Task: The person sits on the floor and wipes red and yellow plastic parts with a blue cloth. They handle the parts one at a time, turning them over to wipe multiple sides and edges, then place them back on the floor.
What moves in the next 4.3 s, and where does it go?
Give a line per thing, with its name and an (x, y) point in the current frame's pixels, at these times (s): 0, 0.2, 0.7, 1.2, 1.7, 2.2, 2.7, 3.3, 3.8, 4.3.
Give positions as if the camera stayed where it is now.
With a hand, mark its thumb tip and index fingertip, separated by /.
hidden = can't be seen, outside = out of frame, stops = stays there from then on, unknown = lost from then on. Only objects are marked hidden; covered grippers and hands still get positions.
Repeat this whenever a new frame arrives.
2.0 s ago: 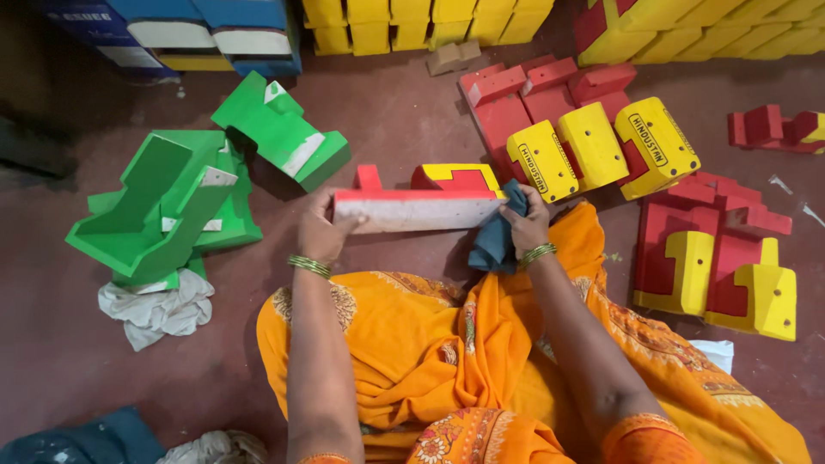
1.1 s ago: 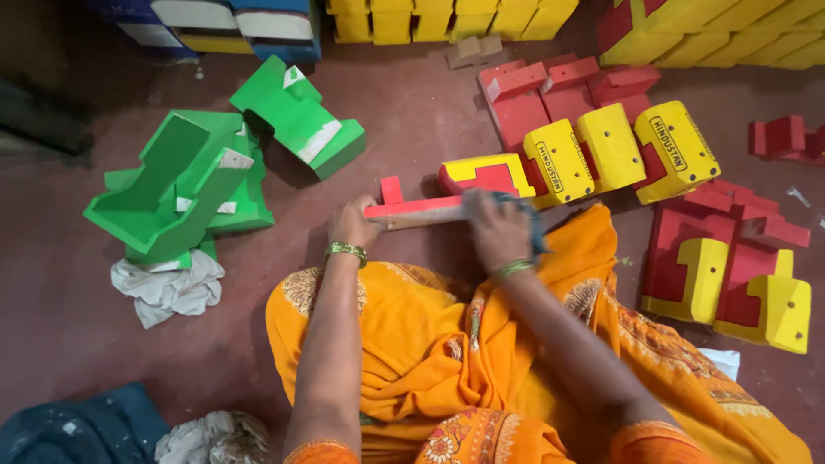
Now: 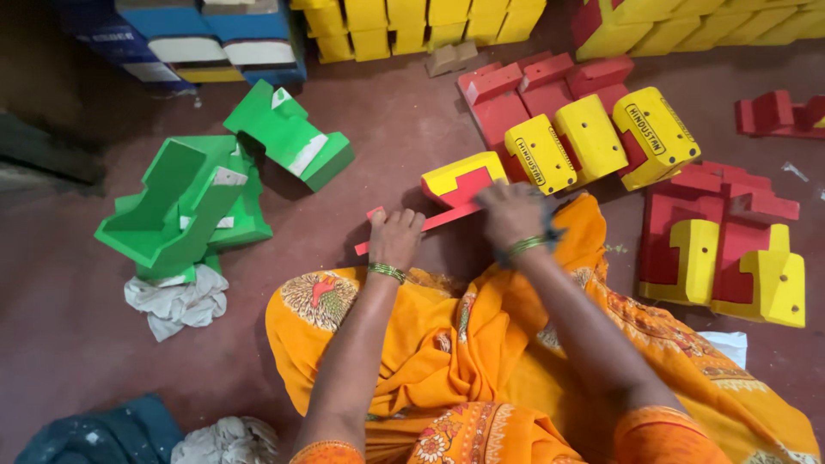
blue cloth: (539, 235) (555, 241) (540, 247) (471, 264) (462, 255) (465, 249) (469, 246) (476, 238) (473, 261) (486, 275)
red and yellow toy truck body with plain cab: (441, 206) (442, 208) (405, 222) (394, 227) (391, 228) (392, 228) (393, 228) (394, 228) (397, 226) (398, 245)
left hand: (421, 231)/(419, 222) (419, 228)/(421, 222) (424, 246)/(414, 227) (418, 249)/(396, 238) (414, 251)/(394, 238) (415, 250)/(394, 238) (417, 251)/(396, 238) (419, 248)/(400, 240) (429, 250)/(394, 242) (430, 252)/(387, 227)
right hand: (492, 216)/(481, 200) (529, 216)/(523, 200) (497, 243)/(487, 227) (468, 244)/(469, 224) (465, 224)/(465, 209) (463, 209)/(465, 198) (465, 207)/(467, 197) (475, 205)/(477, 192) (470, 226)/(470, 214) (468, 257)/(486, 233)

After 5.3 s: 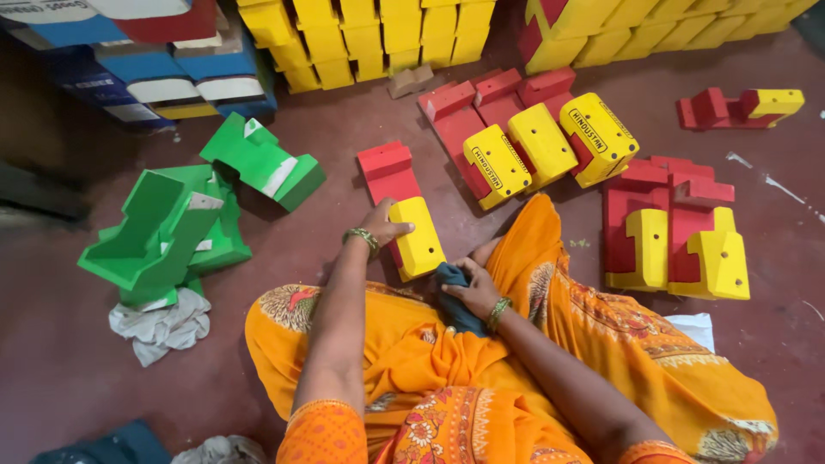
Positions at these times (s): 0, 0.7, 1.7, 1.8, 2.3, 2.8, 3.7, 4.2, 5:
blue cloth: (458, 296) (424, 242) (418, 215) (416, 223) (410, 207) (406, 204) (464, 259) (430, 202) (378, 150)
left hand: (418, 224)/(406, 201) (401, 201)/(397, 194) (376, 196)/(390, 203) (378, 197)/(393, 202) (366, 194)/(373, 200) (362, 189)/(374, 199) (418, 223)/(374, 189) (425, 228)/(371, 192) (383, 199)/(361, 172)
right hand: (440, 283)/(443, 267) (405, 274)/(398, 238) (391, 228)/(383, 208) (396, 247)/(385, 227) (389, 224)/(382, 202) (395, 222)/(389, 198) (445, 246)/(448, 239) (418, 190)/(427, 179) (380, 158)/(368, 151)

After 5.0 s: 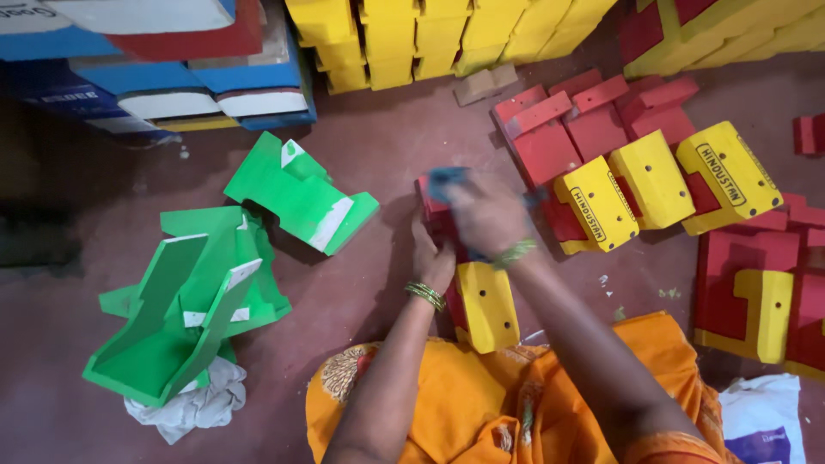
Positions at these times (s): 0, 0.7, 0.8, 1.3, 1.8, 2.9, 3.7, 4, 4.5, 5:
blue cloth: (458, 191) (465, 153) (452, 173) (519, 147) (517, 172) (516, 265) (450, 256) (415, 241) (416, 238) (427, 241)
red and yellow toy truck body with plain cab: (467, 258) (469, 256) (470, 256) (470, 257) (470, 256) (465, 258) (473, 254) (470, 254) (540, 273) (582, 297)
left hand: (447, 237)/(419, 200) (463, 248)/(427, 206) (461, 253)/(428, 209) (464, 250)/(427, 207) (462, 245)/(428, 205) (450, 239)/(425, 207) (423, 262)/(453, 227) (383, 227)/(404, 211) (391, 223)/(394, 211) (409, 223)/(408, 217)
right hand: (459, 201)/(445, 192) (470, 163)/(449, 161) (457, 185)/(433, 184) (489, 168)/(486, 157) (500, 186)/(492, 180) (506, 286)/(501, 261) (440, 284)/(447, 250) (460, 327)/(481, 269) (588, 329)/(589, 257) (502, 304)/(534, 253)

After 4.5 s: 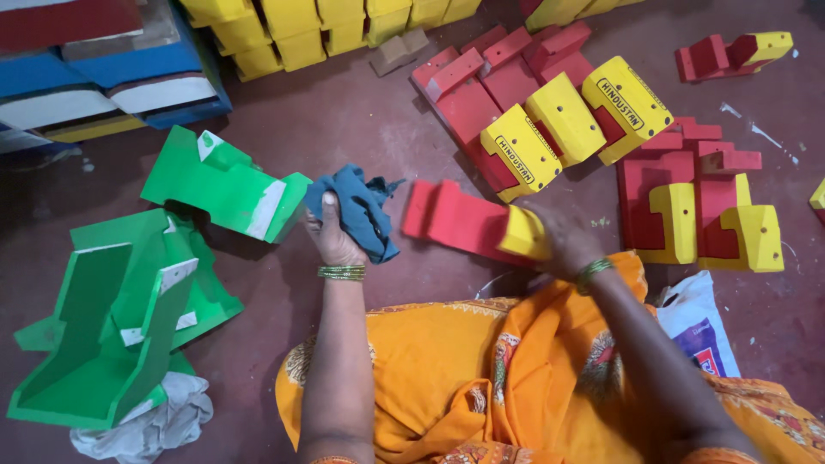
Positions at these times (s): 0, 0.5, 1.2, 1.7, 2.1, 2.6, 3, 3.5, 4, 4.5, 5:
blue cloth: (357, 209) (370, 211) (374, 223) (375, 228) (384, 224) (389, 218) (347, 203) (443, 202) (418, 224) (430, 268) (412, 222)
red and yellow toy truck body with plain cab: (483, 226) (522, 237) (576, 230) (615, 208) (641, 192) stops
red and yellow Hindustan toy truck body: (489, 125) (489, 125) (489, 125) (489, 125) (489, 125) (481, 124) (417, 193) stops
left hand: (329, 198)/(331, 186) (347, 196)/(346, 191) (359, 202)/(356, 199) (362, 208)/(360, 206) (373, 206)/(369, 204) (378, 195)/(379, 192) (298, 195)/(327, 166) (365, 198)/(389, 177) (365, 184)/(393, 177) (364, 184)/(383, 174) (355, 185)/(373, 167)
right hand: (534, 268)/(524, 202) (454, 260)/(474, 207) (535, 275)/(524, 237) (577, 254)/(567, 221) (602, 233)/(598, 211) (508, 194)/(536, 142) (436, 280)/(465, 224) (449, 224)/(451, 195) (431, 250)/(421, 233) (441, 289)/(434, 277) (424, 243)/(413, 231)

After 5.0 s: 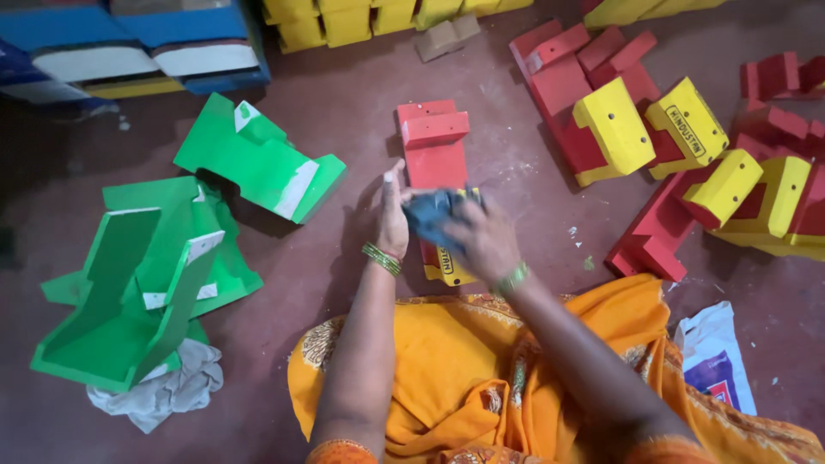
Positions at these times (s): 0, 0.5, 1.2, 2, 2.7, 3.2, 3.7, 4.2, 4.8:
blue cloth: (438, 219) (428, 190) (437, 179) (468, 184) (464, 177) (478, 222) (484, 236) (473, 267) (471, 275)
red and yellow Hindustan toy truck body: (442, 193) (440, 194) (442, 196) (442, 195) (440, 197) (455, 227) (456, 227) (446, 204) (445, 205)
left hand: (385, 174)/(404, 156) (369, 172)/(391, 154) (377, 178)/(396, 163) (401, 182)/(407, 164) (440, 208)/(419, 171) (461, 224)/(459, 189) (472, 242)/(458, 206) (456, 216)/(437, 185) (450, 212)/(427, 178)
right hand: (449, 242)/(439, 228) (426, 213)/(420, 198) (443, 196)/(436, 175) (471, 186)/(478, 172) (470, 203)/(470, 174) (476, 253)/(478, 230) (482, 266)/(486, 233) (465, 271)/(477, 235) (466, 279)/(467, 241)

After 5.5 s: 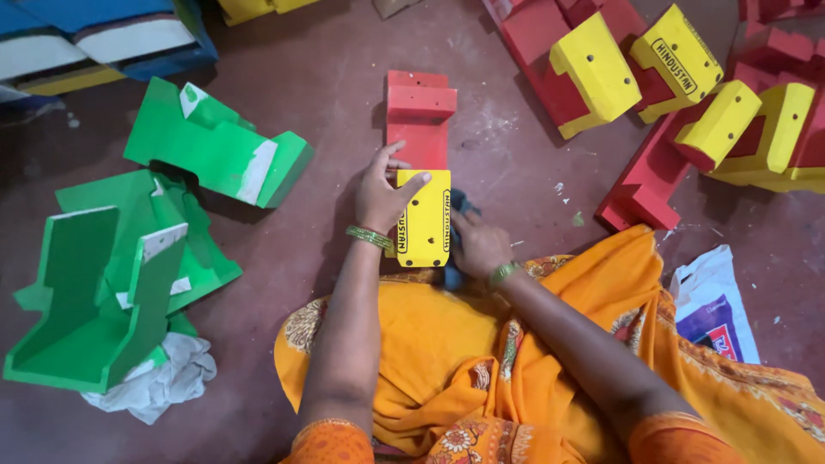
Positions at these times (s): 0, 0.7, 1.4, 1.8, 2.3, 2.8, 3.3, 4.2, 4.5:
blue cloth: (459, 229) (523, 228) (487, 144) (535, 162) (541, 220) (488, 162) (538, 145) (482, 167) (486, 169)
left hand: (426, 178)/(401, 145) (412, 197)/(436, 130) (433, 194)/(403, 132) (423, 209)/(414, 143) stops
right hand: (454, 245)/(449, 211) (525, 229)/(525, 197) (497, 160)/(478, 136) (550, 151)/(543, 128) (545, 213)/(525, 195) (494, 162)/(482, 133) (551, 146)/(546, 112) (487, 168)/(465, 146) (498, 165)/(480, 154)

